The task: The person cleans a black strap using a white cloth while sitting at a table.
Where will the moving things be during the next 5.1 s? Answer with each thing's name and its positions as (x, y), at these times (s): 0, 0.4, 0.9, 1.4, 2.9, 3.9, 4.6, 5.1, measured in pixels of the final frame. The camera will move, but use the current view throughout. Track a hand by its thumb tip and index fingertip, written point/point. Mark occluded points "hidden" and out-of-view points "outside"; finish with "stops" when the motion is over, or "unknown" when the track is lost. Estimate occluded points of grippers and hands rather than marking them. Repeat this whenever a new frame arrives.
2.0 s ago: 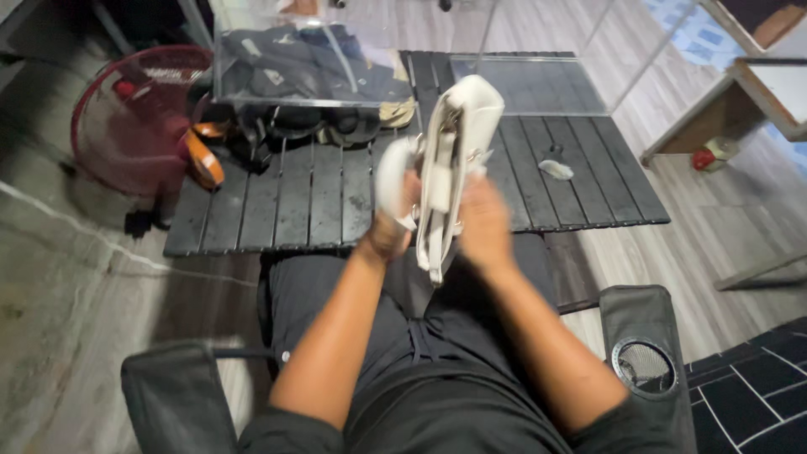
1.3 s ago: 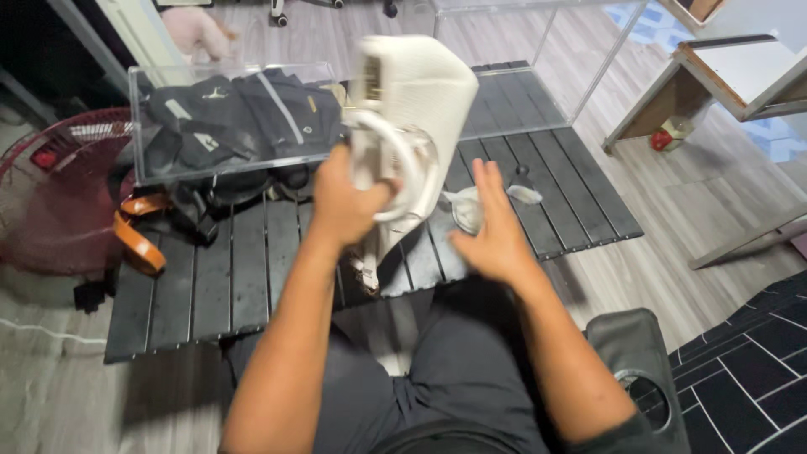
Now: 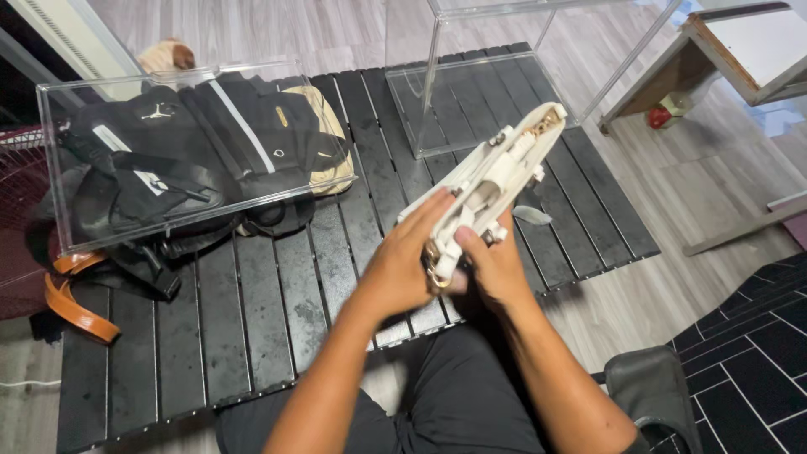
white leather handbag: (485, 189) (515, 130) (546, 89) (527, 48) (500, 59) stops
clear acrylic lid: (195, 151) (195, 151) (195, 151) (195, 151) (195, 151) (242, 160) (258, 144) (507, 181)
left hand: (458, 280)/(448, 199) (463, 172)/(445, 139) (487, 108)/(478, 79) (481, 82)/(436, 48) (491, 174)/(488, 144) (244, 259)/(197, 243) (241, 264)/(208, 252) (264, 270)/(208, 252)
right hand: (461, 231)/(477, 185) (603, 161)/(604, 146) (582, 96)/(584, 67) (593, 79)/(597, 56) (601, 99)/(606, 74) (287, 246)/(248, 179) (329, 197)/(297, 165) (480, 245)/(486, 216)

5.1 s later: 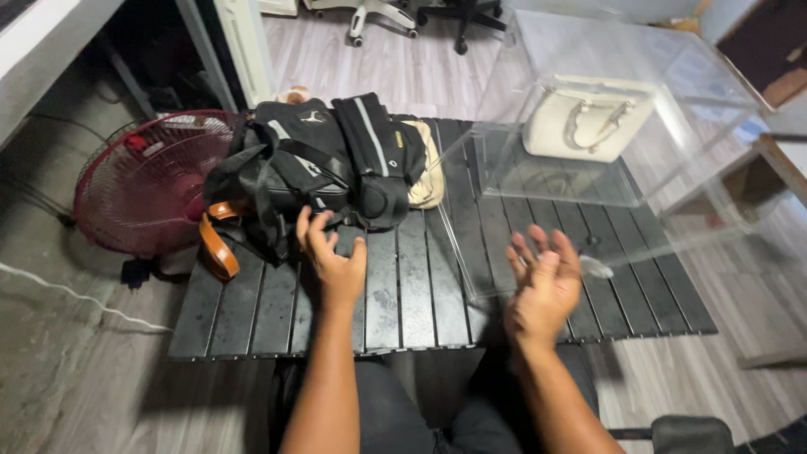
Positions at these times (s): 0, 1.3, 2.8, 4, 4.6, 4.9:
clear acrylic lid: (586, 202) (628, 57) (636, 47) stops
black patterned crossbody bag: hidden hidden (215, 190) (246, 124) (342, 230) (392, 240)
left hand: (360, 238)/(326, 211) (519, 153)/(496, 102) (187, 201)/(173, 182) (226, 119)/(205, 108) (293, 231)/(287, 208) (363, 265)/(367, 215)
right hand: (551, 253)/(558, 232) (629, 80)/(626, 79) (334, 199)/(339, 174) (319, 218)/(327, 158) (446, 181)/(451, 161) (416, 239)/(441, 203)

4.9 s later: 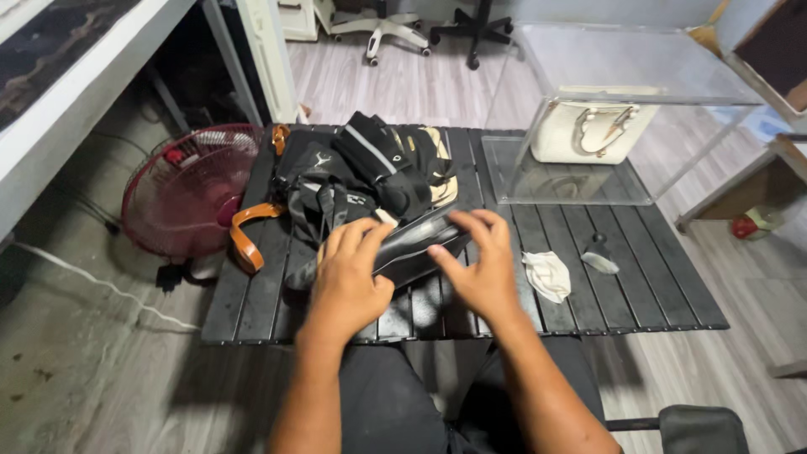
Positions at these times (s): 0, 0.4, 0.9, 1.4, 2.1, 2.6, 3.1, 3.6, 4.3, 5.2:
black patterned crossbody bag: (410, 250) (410, 255) (415, 259) (422, 255) (413, 253) (429, 252) (432, 243) (415, 246) (441, 252) (395, 220)
black shoulder strap: hidden hidden hidden hidden hidden hidden hidden hidden (482, 263) (659, 203)
left hand: (383, 273)/(387, 226) (404, 288)/(401, 228) (412, 280)/(403, 234) (392, 281)/(392, 232) (411, 267)/(386, 212) (427, 274)/(424, 213) (397, 249)/(389, 213) (415, 223)/(387, 202) (470, 235)/(435, 200) (400, 183)/(361, 162)
right hand: (433, 248)/(455, 215) (405, 254)/(430, 234) (469, 236)/(442, 248) (475, 243)/(459, 255) (473, 252)/(474, 238) (472, 219)/(485, 203) (376, 266)/(381, 240) (438, 224)/(429, 217) (467, 261)/(457, 266) (761, 190)/(754, 165)

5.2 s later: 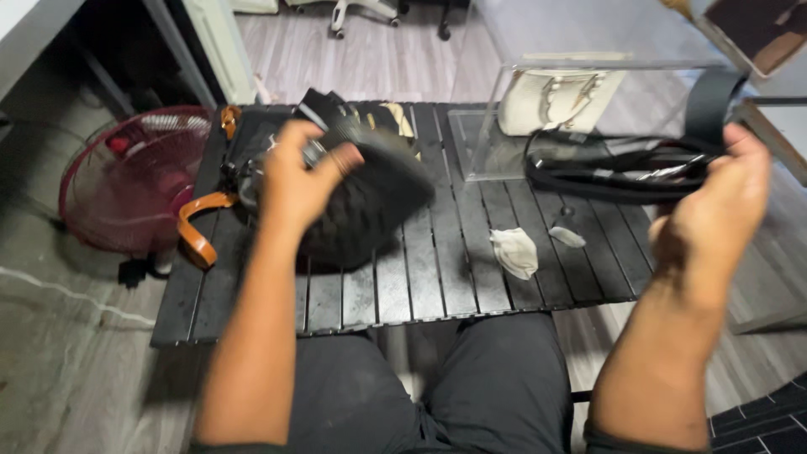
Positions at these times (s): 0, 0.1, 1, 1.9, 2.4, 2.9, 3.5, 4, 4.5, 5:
black patterned crossbody bag: (359, 195) (334, 163) (314, 132) stops
black shoulder strap: (630, 170) (586, 187) (422, 241) (375, 261) (383, 270) (376, 263) (387, 251) (393, 229) (405, 244) (415, 260)
white cloth: (514, 252) (514, 252) (514, 252) (514, 252) (514, 252) (518, 253) (397, 193) (404, 207) stops
small black-handled brush: (567, 230) (567, 230) (567, 230) (567, 230) (567, 230) (567, 230) (567, 230) (594, 214) hidden hidden
left hand: (359, 155)/(317, 132) (298, 101)/(270, 107) (405, 254)/(392, 230) (253, 265)/(214, 231) (308, 259)/(285, 221) (235, 257)/(198, 241) (269, 258)/(235, 242) (254, 263)/(201, 248) (363, 274)/(362, 253) (369, 283)/(369, 275)
right hand: (733, 154)/(728, 126) (675, 173)/(673, 149) (457, 241)/(453, 208) (516, 200)/(518, 190) (500, 218)/(519, 214) (514, 275)/(520, 234) (433, 206)/(444, 163) (588, 221)/(607, 207) (582, 196)/(571, 202) (608, 187)/(621, 171)

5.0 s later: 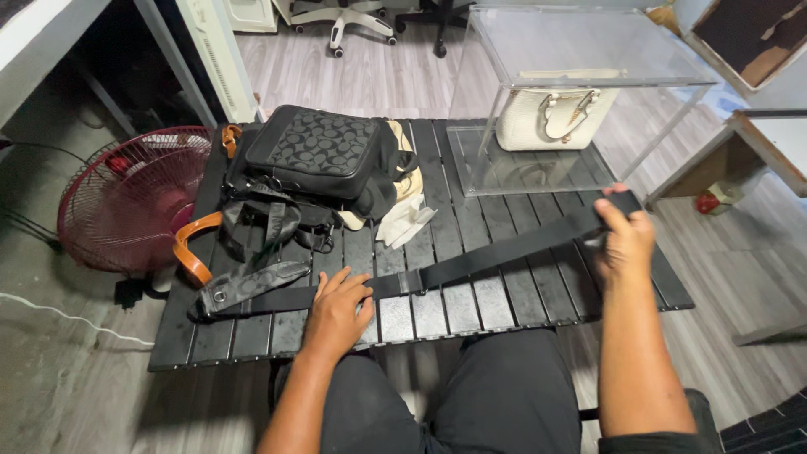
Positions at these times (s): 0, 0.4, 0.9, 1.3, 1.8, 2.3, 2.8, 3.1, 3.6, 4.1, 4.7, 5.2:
black shoulder strap: (416, 280) (426, 305) (455, 355) stops
small black-handled brush: hidden hidden (440, 302) (472, 299) (471, 296) (455, 302) (497, 310) (580, 279) (605, 278) (625, 272) (574, 294) (594, 298)
left hand: (369, 301)/(368, 294) (374, 317)/(368, 309) (410, 317)/(417, 292) (415, 322)/(417, 296) (421, 322)/(426, 295) (430, 327)/(434, 306) (449, 317)/(437, 298) (458, 323)/(474, 292) (468, 329)/(468, 290) (469, 343)/(489, 297) (459, 350)/(489, 298) (453, 346)/(487, 296)
right hand: (602, 201)/(614, 185) (635, 243)/(648, 259) (430, 300)/(439, 280) (462, 286)/(474, 271) (463, 284)/(467, 270) (449, 297)/(453, 277) (496, 295)/(494, 285) (570, 262)/(577, 245) (580, 261)/(590, 247) (603, 266)/(616, 257) (555, 291)/(569, 284) (582, 286)/(593, 274)

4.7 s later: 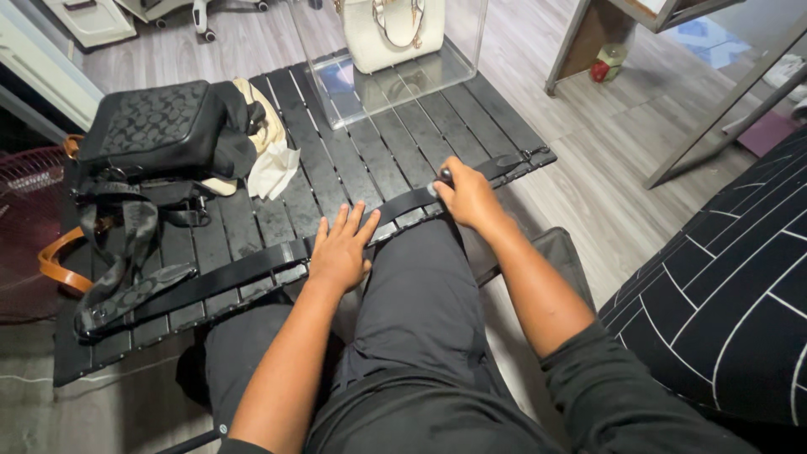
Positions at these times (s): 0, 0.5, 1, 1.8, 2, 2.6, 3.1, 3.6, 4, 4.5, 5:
small black-handled brush: (444, 180) (459, 177) (432, 192) (398, 197) (455, 167) (417, 189) (312, 234) (306, 223) (308, 227) (322, 230) (355, 211)
left hand: (366, 265)/(377, 210) (360, 265)/(374, 209) (362, 270)/(366, 210) (360, 268)/(369, 208) (359, 269)/(365, 208) (329, 231)/(333, 195) (309, 248)/(299, 229) (307, 249)/(299, 227) (310, 249)/(299, 227) stops
right hand: (438, 187)/(448, 176) (456, 173)/(462, 158) (440, 185)/(448, 172) (399, 202)/(407, 191) (450, 161)/(460, 147) (415, 183)/(418, 177) (322, 227)/(325, 219) (313, 228)/(318, 208) (316, 229)/(324, 216) (325, 231)/(333, 214) (355, 204)/(358, 191)

